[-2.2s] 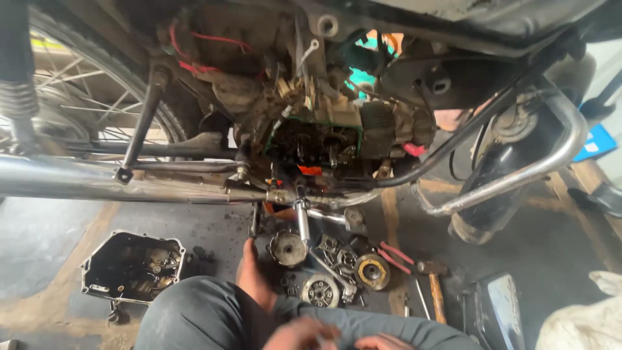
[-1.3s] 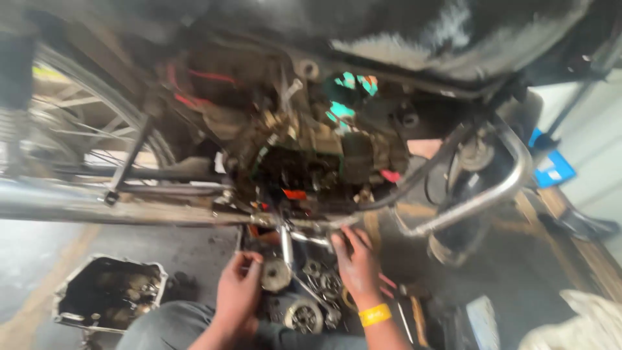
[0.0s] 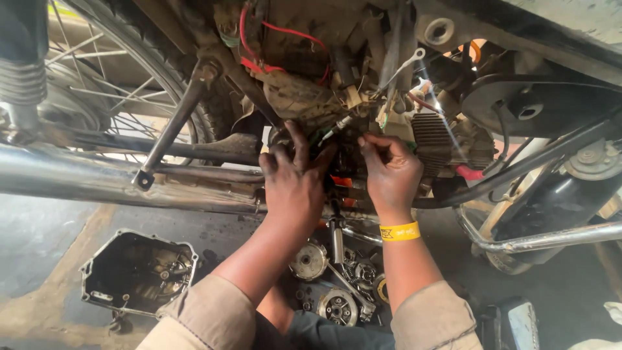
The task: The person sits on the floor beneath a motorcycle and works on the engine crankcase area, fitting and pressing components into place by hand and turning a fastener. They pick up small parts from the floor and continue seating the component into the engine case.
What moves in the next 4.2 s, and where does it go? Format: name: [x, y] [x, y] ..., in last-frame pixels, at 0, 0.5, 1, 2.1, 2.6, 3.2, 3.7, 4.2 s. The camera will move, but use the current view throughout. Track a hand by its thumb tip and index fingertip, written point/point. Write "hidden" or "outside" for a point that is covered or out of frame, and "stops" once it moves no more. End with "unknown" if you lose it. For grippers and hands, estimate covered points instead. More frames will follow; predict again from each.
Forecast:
right hand: [363, 142]/[366, 138] [351, 136]/[370, 147] [344, 136]/[358, 142] [339, 141]/[353, 144] [345, 136]/[360, 142] [354, 142]/[363, 143] [351, 135]/[364, 141] [370, 175]/[373, 172]

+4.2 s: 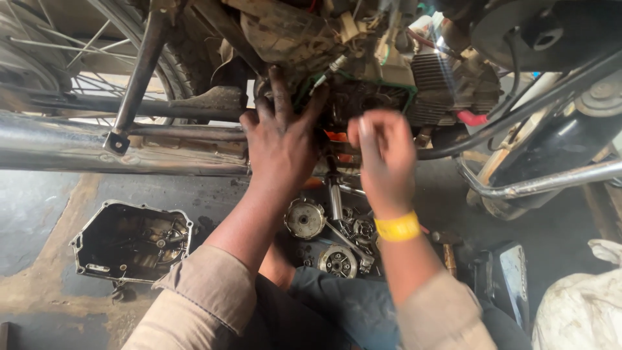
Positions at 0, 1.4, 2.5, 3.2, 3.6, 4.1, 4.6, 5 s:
small star-shaped metal cam plate: hidden [461, 279] hidden hidden [450, 295] [424, 310] [419, 315] [406, 305]
left hand: [304, 130]/[324, 87] [324, 214]/[303, 160] [296, 211]/[269, 190] [298, 228]/[282, 207] [431, 324]/[429, 289] [404, 307]/[409, 288] [401, 312]/[401, 294] [395, 305]/[394, 291]
right hand: [362, 125]/[366, 122] outside/[388, 324] [420, 268]/[425, 265] [421, 267]/[428, 268] [453, 298]/[437, 276] [420, 301]/[406, 291] [412, 305]/[403, 299] [406, 298]/[396, 291]

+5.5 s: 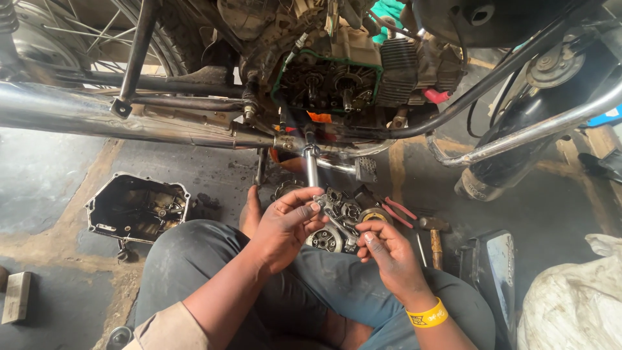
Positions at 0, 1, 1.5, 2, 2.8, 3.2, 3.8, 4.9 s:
small star-shaped metal cam plate: [319, 205] [338, 224] [337, 222] hidden hidden hidden hidden hidden
left hand: [313, 206]/[320, 192] [326, 216]/[335, 210] [333, 221]/[336, 217] [294, 110]/[291, 67] [289, 111]/[294, 64] [276, 98]/[288, 62] [275, 96]/[291, 60] [285, 97]/[293, 59]
right hand: [368, 236]/[358, 230] [345, 234]/[340, 215] [342, 235]/[339, 224] [335, 102]/[338, 92] [309, 66]/[312, 59] [307, 66]/[309, 60] [325, 79]/[331, 74] [311, 99]/[305, 58]

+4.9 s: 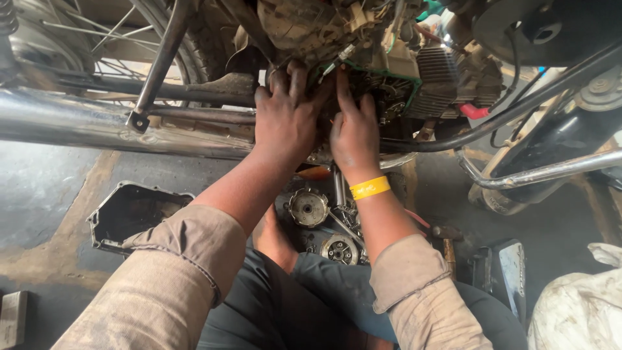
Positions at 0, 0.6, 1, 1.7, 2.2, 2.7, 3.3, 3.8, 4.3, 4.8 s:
left hand: [317, 110]/[330, 70] [315, 120]/[336, 72] [318, 124]/[337, 72] [321, 115]/[335, 71] [319, 130]/[339, 73] [320, 133]/[338, 75] [326, 134]/[339, 79] [322, 128]/[339, 74] [317, 113]/[338, 73] [315, 113]/[338, 75]
right hand: [344, 112]/[343, 68] [353, 117]/[352, 75] [354, 113]/[354, 72] [346, 110]/[342, 68] [354, 116]/[349, 74] [352, 118]/[355, 73] [377, 131]/[370, 125] [349, 74]/[352, 73] [353, 72]/[355, 75] [351, 77]/[355, 73]

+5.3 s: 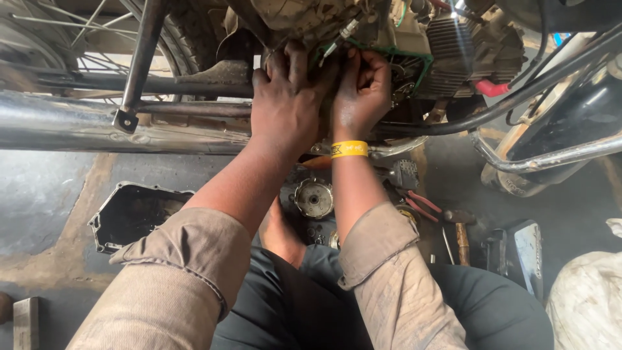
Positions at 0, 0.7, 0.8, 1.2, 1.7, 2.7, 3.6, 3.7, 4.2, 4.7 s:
small star-shaped metal cam plate: hidden hidden hidden hidden hidden hidden [368, 132] [371, 125] [374, 85] hidden
left hand: [319, 101]/[338, 50] [315, 106]/[336, 51] [319, 110]/[335, 52] [314, 110]/[333, 53] [320, 108]/[334, 53] [324, 112]/[333, 51] [324, 120]/[337, 50] [327, 117]/[337, 50] [323, 119]/[334, 49] [322, 108]/[326, 63]
right hand: [355, 52]/[360, 55] [347, 55]/[354, 58] [347, 54]/[355, 56] [346, 58]/[353, 54] [345, 51]/[353, 57] [353, 54]/[362, 68] [375, 138]/[381, 116] [379, 132]/[381, 112] [370, 92]/[375, 70] [342, 61]/[351, 47]

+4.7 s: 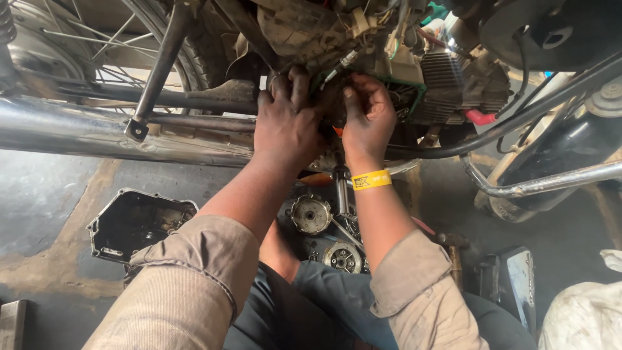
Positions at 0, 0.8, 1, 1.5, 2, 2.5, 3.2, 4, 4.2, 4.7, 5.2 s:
small star-shaped metal cam plate: hidden hidden hidden hidden hidden hidden [354, 274] [338, 316] [342, 318] [350, 315] [347, 312]
left hand: [324, 133]/[331, 92] [312, 118]/[327, 81] [311, 117]/[328, 80] [316, 123]/[330, 81] [320, 129]/[331, 82] [318, 128]/[332, 79] [328, 143]/[340, 82] [327, 148]/[342, 88] [325, 148]/[341, 88] [320, 141]/[343, 87] [323, 143]/[343, 87]
right hand: [345, 91]/[353, 79] [343, 86]/[358, 87] [345, 88]/[353, 80] [342, 87]/[343, 81] [345, 86]/[344, 86] [340, 87]/[346, 85] [359, 279]/[351, 265] [339, 322]/[337, 311] [343, 325]/[342, 315] [351, 311]/[347, 305] [349, 314]/[350, 294]

